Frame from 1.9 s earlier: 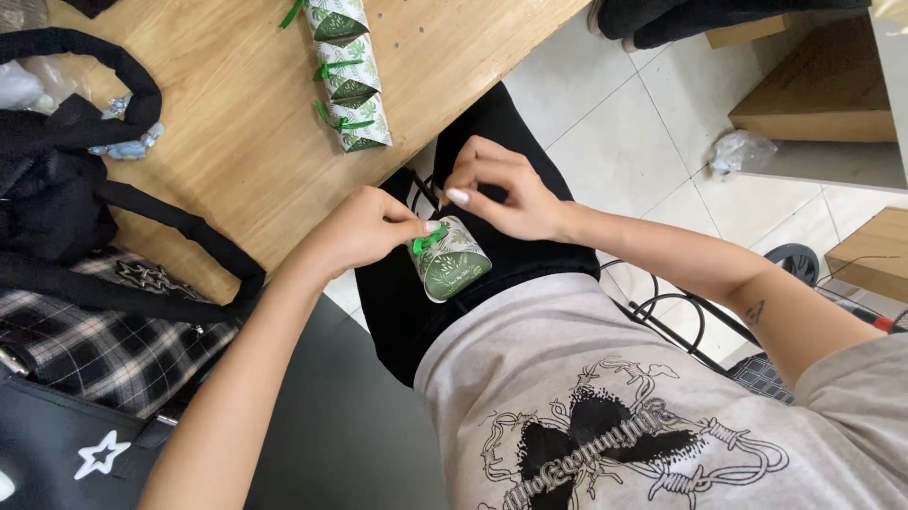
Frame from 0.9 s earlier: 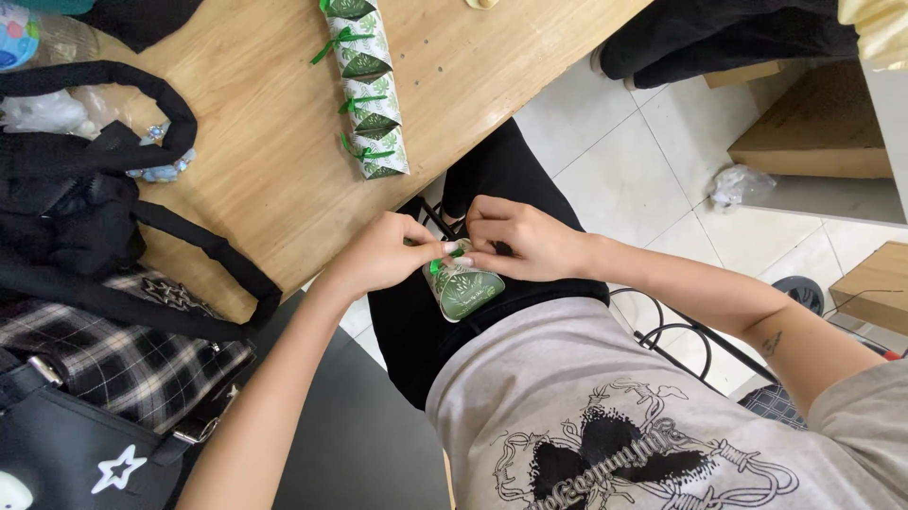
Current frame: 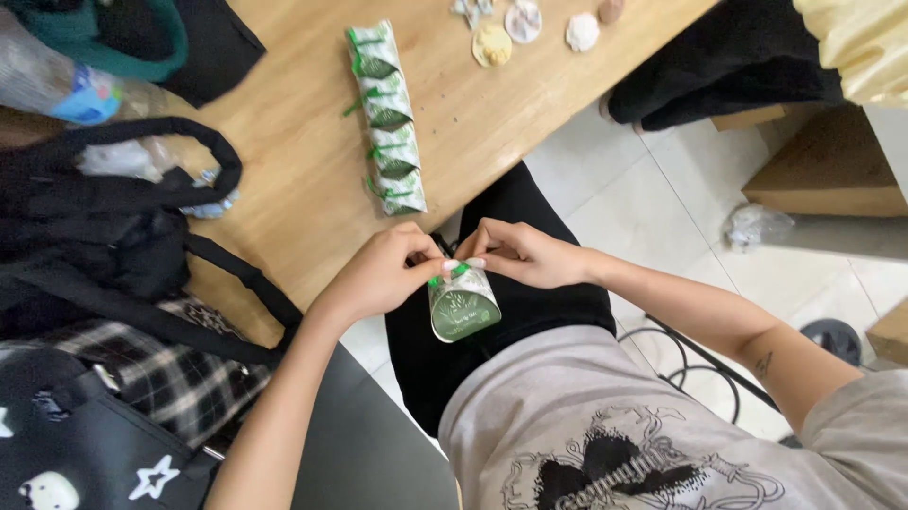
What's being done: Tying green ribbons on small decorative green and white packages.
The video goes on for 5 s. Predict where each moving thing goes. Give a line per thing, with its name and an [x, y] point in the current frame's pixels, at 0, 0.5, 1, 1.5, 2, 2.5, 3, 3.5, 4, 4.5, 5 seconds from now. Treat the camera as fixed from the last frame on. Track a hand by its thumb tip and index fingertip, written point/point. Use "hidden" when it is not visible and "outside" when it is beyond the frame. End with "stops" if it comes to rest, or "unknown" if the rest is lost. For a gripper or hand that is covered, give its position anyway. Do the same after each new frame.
green and white gift box with green ribbon: [463, 302] [299, 160] outside outside outside outside outside outside outside outside outside
left hand: [445, 268]/[436, 271] [287, 109]/[258, 95] outside outside outside outside outside outside outside outside outside
right hand: [478, 262]/[480, 262] [369, 111]/[359, 107] outside outside outside outside outside outside outside outside outside

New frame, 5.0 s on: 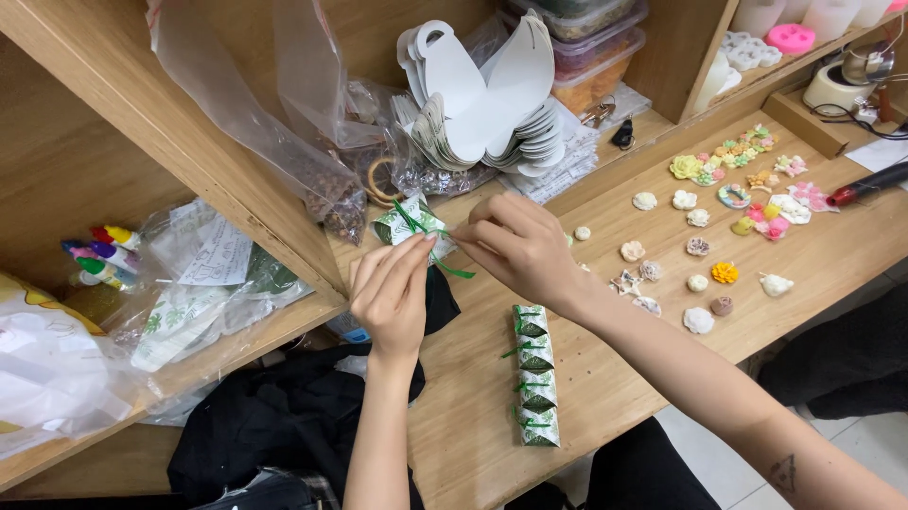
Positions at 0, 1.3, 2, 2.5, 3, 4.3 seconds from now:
left hand: [427, 249]/[427, 238] [424, 251]/[421, 243] [397, 255]/[398, 249] [404, 254]/[403, 250] [405, 252]/[405, 247] [416, 253]/[419, 251]
right hand: [459, 241]/[465, 232] [435, 239]/[407, 218] [428, 241]/[409, 226] [420, 240]/[397, 230] [411, 226]/[395, 218] [399, 219]/[384, 215]

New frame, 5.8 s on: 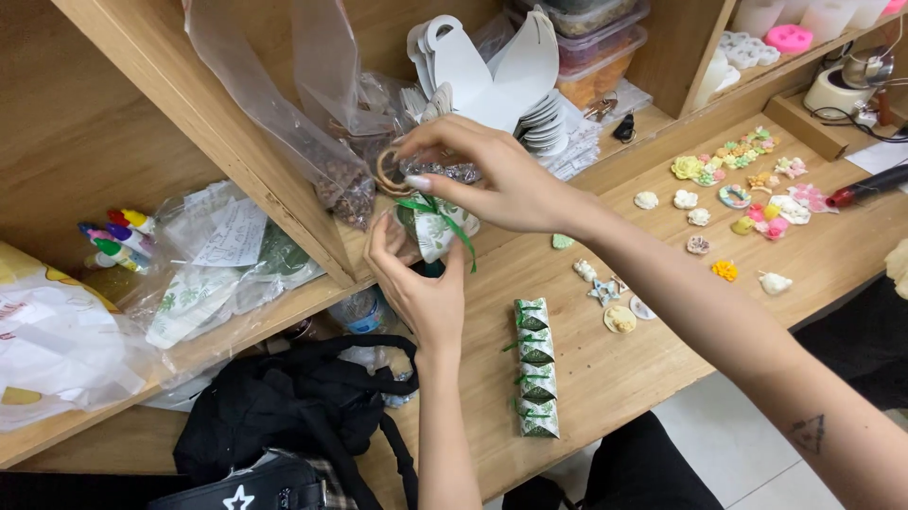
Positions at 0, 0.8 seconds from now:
green and white gift box with green ribbon: [434, 227] [455, 265]
left hand: [463, 236]/[381, 212] [474, 280]/[454, 244]
right hand: [425, 190]/[408, 149] [509, 255]/[481, 232]

